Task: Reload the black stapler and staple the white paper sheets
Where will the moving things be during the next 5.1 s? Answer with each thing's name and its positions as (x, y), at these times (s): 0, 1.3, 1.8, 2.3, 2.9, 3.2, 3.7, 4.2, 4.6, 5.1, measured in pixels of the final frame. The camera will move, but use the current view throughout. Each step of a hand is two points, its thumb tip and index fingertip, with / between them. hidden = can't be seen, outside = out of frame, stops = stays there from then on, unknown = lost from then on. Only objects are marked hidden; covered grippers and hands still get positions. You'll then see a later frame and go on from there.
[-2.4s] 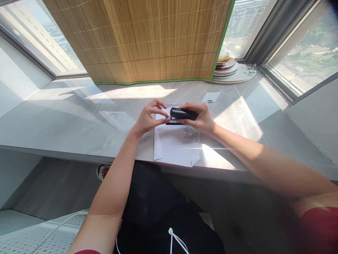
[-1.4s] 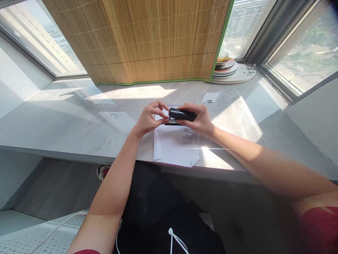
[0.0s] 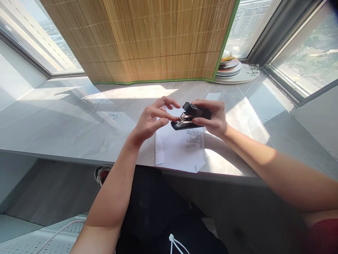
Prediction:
black stapler: (191, 116) (199, 117) (195, 120) (191, 123) (191, 124) (191, 125) (190, 125) (189, 125) stops
white paper sheets: (180, 143) (162, 129) stops
left hand: (176, 119)/(181, 123) (176, 131)/(174, 116) (191, 132)/(189, 125) (194, 136)/(186, 115) (194, 136)/(185, 115) unknown
right hand: (191, 122)/(189, 108) (197, 123)/(194, 116) unknown

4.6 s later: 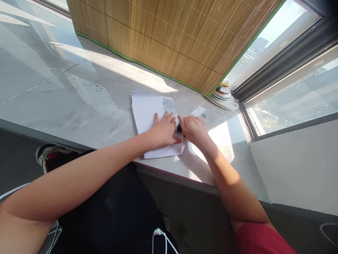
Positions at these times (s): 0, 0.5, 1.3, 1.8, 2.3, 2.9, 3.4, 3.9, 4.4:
black stapler: (181, 129) (179, 129) (190, 128) (186, 106) (180, 120) (209, 137) (199, 133) (151, 114) (130, 106)
white paper sheets: (157, 125) (157, 125) (157, 125) (159, 122) (159, 122) (201, 147) (192, 140) (138, 123) (115, 115)
right hand: (179, 117)/(184, 131) (178, 119)/(180, 127) (187, 131)/(187, 128) (183, 107)/(186, 111) (180, 124)/(183, 126) (225, 123)/(217, 124) (200, 125)/(197, 116) (150, 101)/(152, 94) (133, 95)/(146, 84)

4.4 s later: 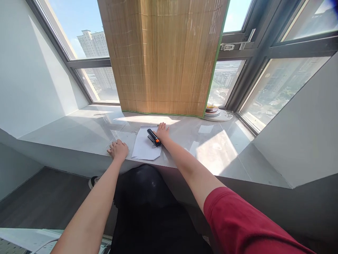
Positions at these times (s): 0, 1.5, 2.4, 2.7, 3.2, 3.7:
black stapler: (154, 138) (183, 143) (180, 140) (180, 141) (178, 143) (174, 145)
white paper sheets: (147, 144) (177, 149) (174, 147) (175, 147) stops
left hand: (123, 143)/(121, 143) (123, 143)/(121, 144) (165, 147)/(165, 143) (165, 147)/(164, 143) (158, 139)/(160, 136) (156, 140)/(163, 138)
right hand: (154, 131)/(160, 123) (191, 137)/(190, 140) (186, 145)/(191, 144) (186, 146)/(190, 144) (190, 145)/(183, 140) (188, 148)/(177, 144)

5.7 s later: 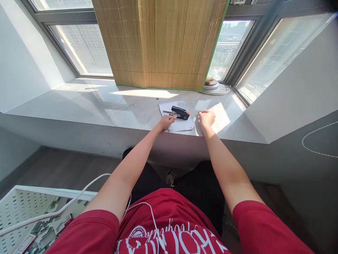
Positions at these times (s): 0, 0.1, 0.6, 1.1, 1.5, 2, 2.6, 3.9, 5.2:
left hand: (178, 114)/(169, 122) (179, 117)/(168, 122) (178, 118)/(168, 122) (155, 106)/(158, 105) (155, 103)/(158, 99) unknown

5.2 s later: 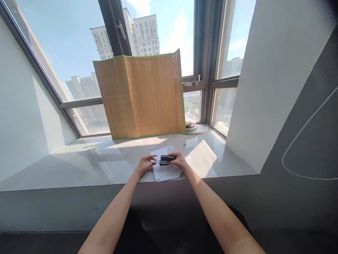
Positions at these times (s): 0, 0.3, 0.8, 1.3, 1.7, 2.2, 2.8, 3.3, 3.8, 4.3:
black stapler: (167, 160) (163, 165) (169, 157) (187, 158) (184, 159) (179, 159) (179, 160) (178, 161) (185, 157) (185, 156)
left hand: (158, 163)/(158, 157) (158, 169)/(159, 158) (160, 166)/(160, 163) (158, 164)/(160, 163) (171, 173)/(176, 167) (172, 174)/(180, 167) (173, 174)/(180, 166) stops
right hand: (168, 163)/(166, 157) (163, 170)/(162, 163) (168, 159)/(168, 153) (188, 159)/(185, 154) (185, 161)/(181, 156) (182, 162)/(175, 155) (182, 161)/(175, 157) (181, 163)/(175, 158) (191, 159)/(187, 151) (190, 159)/(189, 154)

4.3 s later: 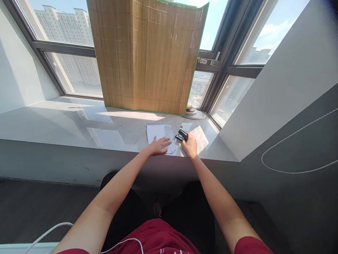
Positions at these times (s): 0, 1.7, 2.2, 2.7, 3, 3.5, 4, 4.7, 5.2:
black stapler: (182, 136) (187, 138) (181, 138) (146, 132) (148, 133) (165, 135) stops
white paper sheets: (160, 139) (186, 145) (181, 145) (145, 140) (148, 141) (164, 142) stops
left hand: (167, 149)/(172, 143) (119, 135)/(118, 138) (119, 136)/(118, 138) (118, 136)/(118, 139) (118, 136)/(118, 139) (131, 135)/(132, 139) (156, 140)/(157, 135) (155, 138)/(153, 136) (154, 138)/(153, 136)
right hand: (184, 139)/(184, 135) (188, 128)/(188, 129) (179, 130)/(178, 131) (143, 129)/(142, 127) (149, 126)/(146, 124) (165, 128)/(163, 129) (168, 126)/(166, 131) (168, 136)/(165, 132) (174, 133)/(172, 133)

